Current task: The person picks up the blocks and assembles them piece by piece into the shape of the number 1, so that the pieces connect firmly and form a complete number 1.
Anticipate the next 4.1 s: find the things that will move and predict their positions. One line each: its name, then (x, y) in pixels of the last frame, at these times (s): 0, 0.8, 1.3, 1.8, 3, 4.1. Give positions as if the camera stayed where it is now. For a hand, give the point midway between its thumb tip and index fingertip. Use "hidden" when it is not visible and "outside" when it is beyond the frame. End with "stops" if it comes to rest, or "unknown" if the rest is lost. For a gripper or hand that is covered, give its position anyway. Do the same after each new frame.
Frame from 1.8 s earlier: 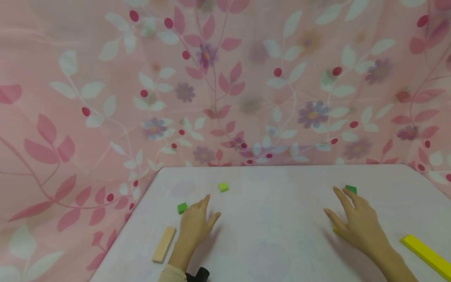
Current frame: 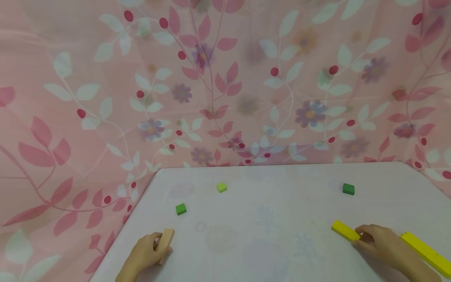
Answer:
plain wooden block: (165, 244) (169, 245) (169, 245) (170, 244) (175, 248) (212, 225)
left hand: (164, 244) (164, 250) (166, 248) (167, 247) (168, 247) (199, 232)
right hand: (353, 242) (343, 237) (340, 236) stops

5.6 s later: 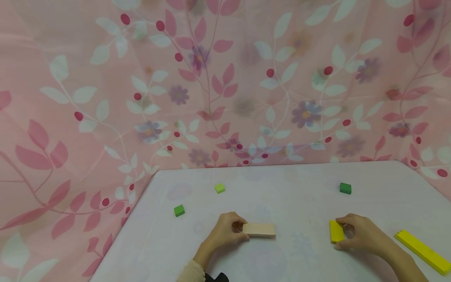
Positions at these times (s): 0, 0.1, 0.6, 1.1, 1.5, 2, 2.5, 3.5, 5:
plain wooden block: (259, 230) (261, 231) (265, 236) stops
short yellow block: (337, 232) (337, 232) (336, 232) (336, 232) (335, 232) (321, 226) (298, 216) (268, 217) (265, 221)
left hand: (247, 233) (249, 234) (253, 239) stops

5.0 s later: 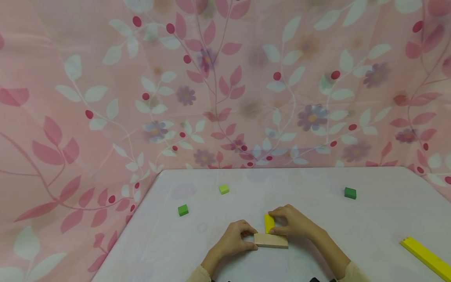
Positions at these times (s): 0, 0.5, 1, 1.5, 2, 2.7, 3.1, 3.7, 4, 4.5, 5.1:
right hand: (267, 225) (269, 224) (271, 224) (271, 224) (273, 222) (281, 225) (287, 226) (291, 227) (292, 227) (294, 227) (300, 228)

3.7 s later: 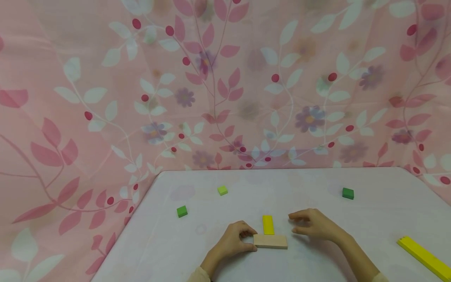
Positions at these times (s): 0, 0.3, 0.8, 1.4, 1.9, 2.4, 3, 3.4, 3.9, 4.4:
right hand: (289, 227) (291, 227) (293, 227) (298, 228) (303, 228) (307, 229) (310, 228) (313, 229) (316, 229) (319, 229)

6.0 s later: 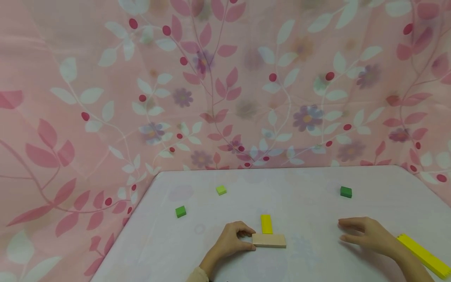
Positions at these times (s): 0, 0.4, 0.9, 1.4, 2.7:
right hand: (340, 232) (345, 233) (349, 234) (355, 235) (371, 240)

